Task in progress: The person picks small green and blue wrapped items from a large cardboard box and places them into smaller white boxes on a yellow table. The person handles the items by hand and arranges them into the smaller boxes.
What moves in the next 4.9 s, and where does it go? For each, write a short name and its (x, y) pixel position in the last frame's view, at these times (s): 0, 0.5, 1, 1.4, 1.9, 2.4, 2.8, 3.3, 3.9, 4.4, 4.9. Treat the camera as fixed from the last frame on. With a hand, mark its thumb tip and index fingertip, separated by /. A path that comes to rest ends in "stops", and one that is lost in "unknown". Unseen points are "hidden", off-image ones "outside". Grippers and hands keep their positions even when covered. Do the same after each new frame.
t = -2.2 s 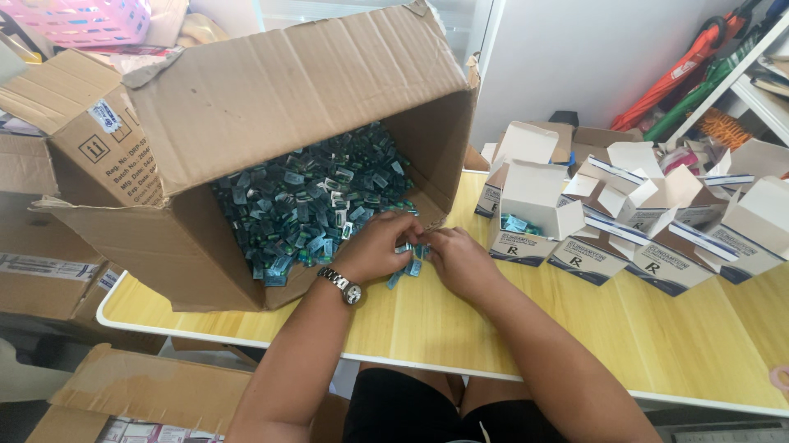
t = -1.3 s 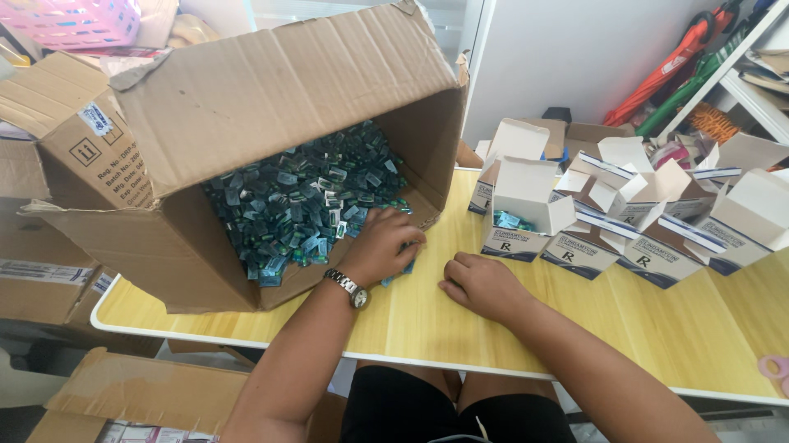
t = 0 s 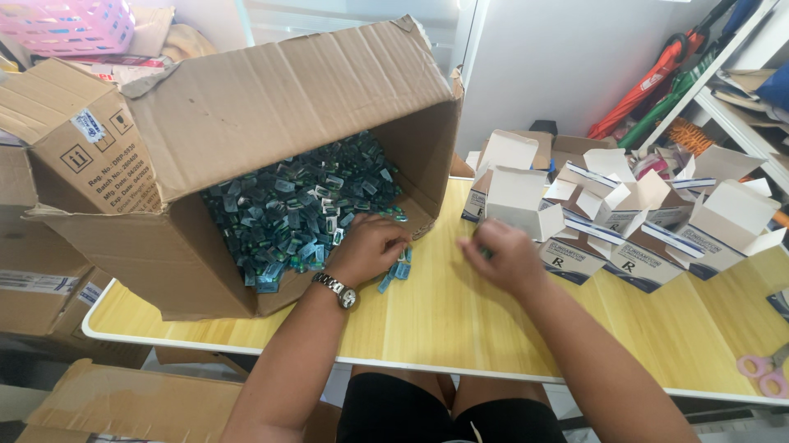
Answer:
bunch of green-blue wrapped items: (398, 268) (398, 268) (398, 268) (404, 277) (427, 279) (425, 280) (437, 286) (439, 282) hidden hidden (443, 265)
left hand: (403, 246)/(407, 241) (400, 245)/(404, 241) (379, 224)/(384, 222) (392, 237)/(396, 234) (407, 274)/(408, 268) (401, 273)/(405, 265) (409, 279)/(406, 268) (400, 275)/(399, 267) (393, 250)/(396, 246) (384, 238)/(387, 235) (382, 236)/(385, 234)
right hand: (462, 240)/(483, 246) (493, 179)/(507, 185) (429, 240)/(411, 229) (422, 282)/(410, 274) (454, 293)/(425, 266) (451, 294)/(443, 286) (435, 300)/(427, 285) (428, 295)/(426, 274) (416, 286)/(430, 281) (419, 269)/(441, 269) (430, 268)/(443, 263)

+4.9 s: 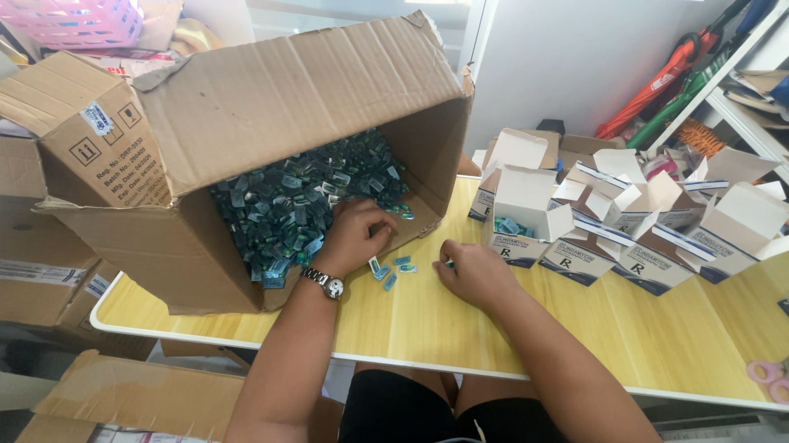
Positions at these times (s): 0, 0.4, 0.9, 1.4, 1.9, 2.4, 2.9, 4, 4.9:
bunch of green-blue wrapped items: (449, 262) (518, 186) hidden hidden hidden hidden hidden hidden hidden
bunch of green-blue wrapped items: (391, 271) (391, 271) (391, 271) (389, 278) (412, 281) (424, 277) (434, 245) (514, 172) hidden
left hand: (388, 232)/(390, 230) (382, 232)/(388, 230) (379, 226)/(383, 224) (377, 222)/(380, 219) (380, 222)/(383, 220) (377, 216)/(380, 213) (376, 215)/(380, 210) (374, 213)/(376, 210) (337, 189)/(337, 177)
right hand: (435, 264)/(449, 260) (502, 181)/(519, 182) (482, 183)/(495, 185) (394, 296)/(382, 279) (413, 288)/(419, 278) (416, 281)/(423, 274) (434, 248)/(436, 251) (512, 179)/(522, 179) (413, 208)/(419, 197)

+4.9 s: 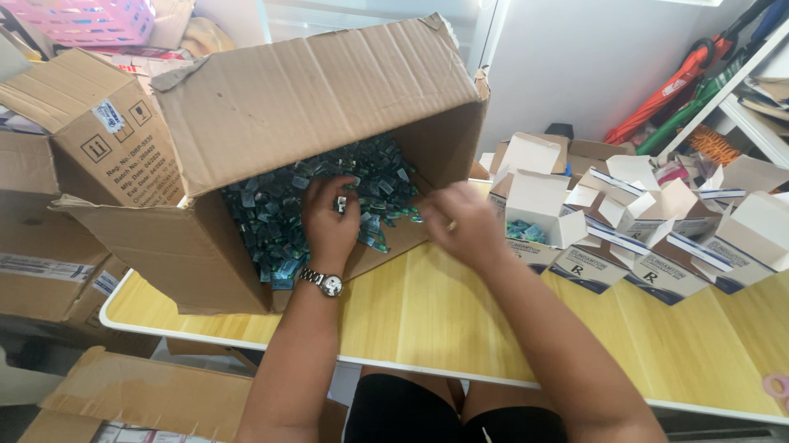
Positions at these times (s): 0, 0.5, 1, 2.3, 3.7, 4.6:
bunch of green-blue wrapped items: (372, 234) (375, 226) (422, 268) (449, 282) (458, 285) (439, 269)
left hand: (351, 195)/(351, 183) (353, 199)/(357, 194) (396, 243)/(400, 237) (443, 296)/(442, 285) (444, 279)/(450, 277) (502, 376)/(489, 354)
right hand: (427, 215)/(433, 204) (375, 241)/(375, 220) (430, 269)/(422, 256) (468, 306)/(468, 291) (476, 305)/(467, 292) (508, 282)/(500, 267)

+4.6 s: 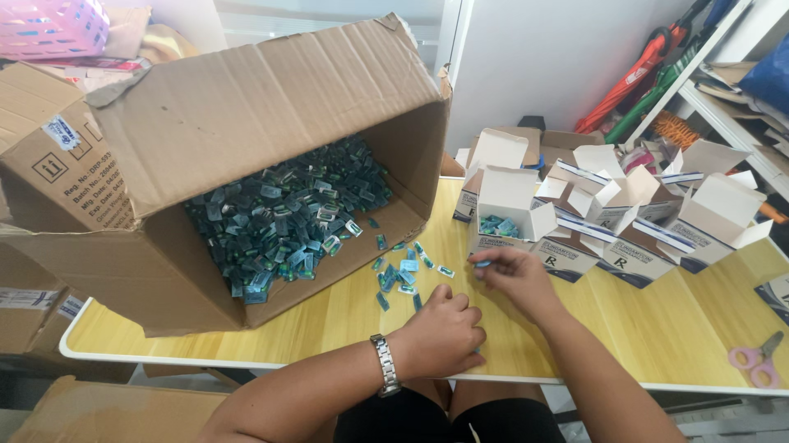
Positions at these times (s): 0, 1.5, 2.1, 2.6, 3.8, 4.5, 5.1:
bunch of green-blue wrapped items: (413, 265) (411, 270) (423, 266) (427, 267) (434, 269) (444, 265) (504, 218)
left hand: (479, 366)/(466, 346) (407, 249)/(397, 247) (418, 264)/(410, 259) (419, 258)/(419, 257) (430, 261)/(432, 255) (429, 254)/(437, 255) (469, 261)/(472, 253)
right hand: (482, 272)/(474, 258) (442, 274)/(424, 255) (451, 269)/(440, 250) (444, 266)/(436, 257) (438, 279)/(436, 267) (446, 270)/(441, 263) (508, 225)/(505, 212)

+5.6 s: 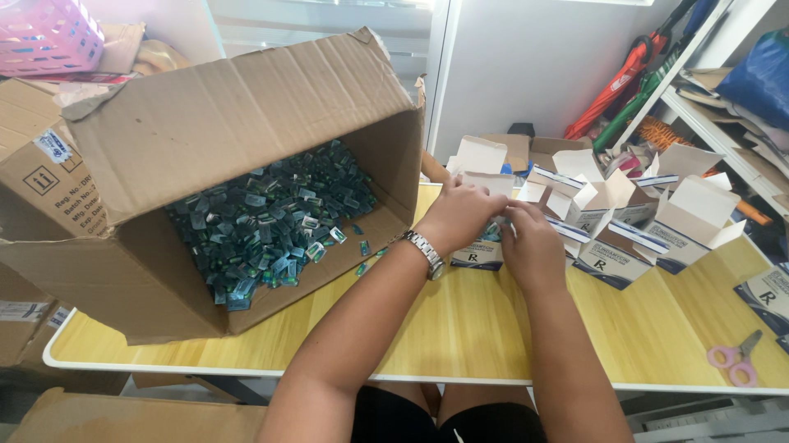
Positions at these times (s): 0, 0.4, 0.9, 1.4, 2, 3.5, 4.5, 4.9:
bunch of green-blue wrapped items: hidden (383, 293) (377, 305) (412, 280) (413, 278) (424, 272) (428, 276) (490, 207)
left hand: (488, 208)/(504, 206) (452, 220)/(472, 185) (376, 236)/(382, 231) (378, 271)/(382, 263) (382, 293)/(392, 289) (412, 261)/(415, 251) (402, 258)/(399, 253) (392, 255)/(393, 250)
right hand: (502, 225)/(502, 208) (490, 223)/(496, 216) (378, 311)/(375, 300) (429, 265)/(405, 256) (417, 284)/(414, 272) (431, 261)/(419, 258) (415, 289)/(426, 274) (477, 209)/(487, 205)

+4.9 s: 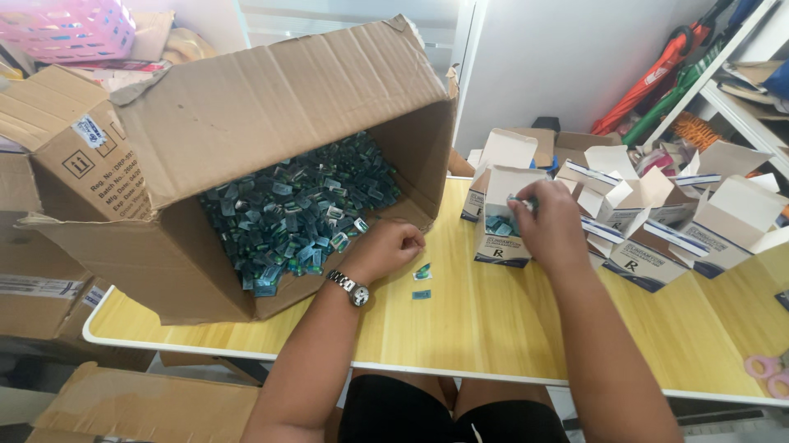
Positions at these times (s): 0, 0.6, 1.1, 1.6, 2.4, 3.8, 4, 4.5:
left hand: (419, 248)/(420, 244) (379, 245)/(381, 247) (394, 274)/(401, 275) (390, 251)/(401, 244) (387, 247)/(390, 231) (403, 226)/(406, 221) (392, 218)/(396, 214) (413, 246)/(416, 239)
right hand: (508, 205)/(518, 201) (430, 253)/(409, 246) (434, 257)/(415, 250) (438, 259)/(419, 249) (441, 259)/(418, 235) (402, 287)/(419, 283) (402, 288)/(419, 286) (417, 258)/(437, 264)

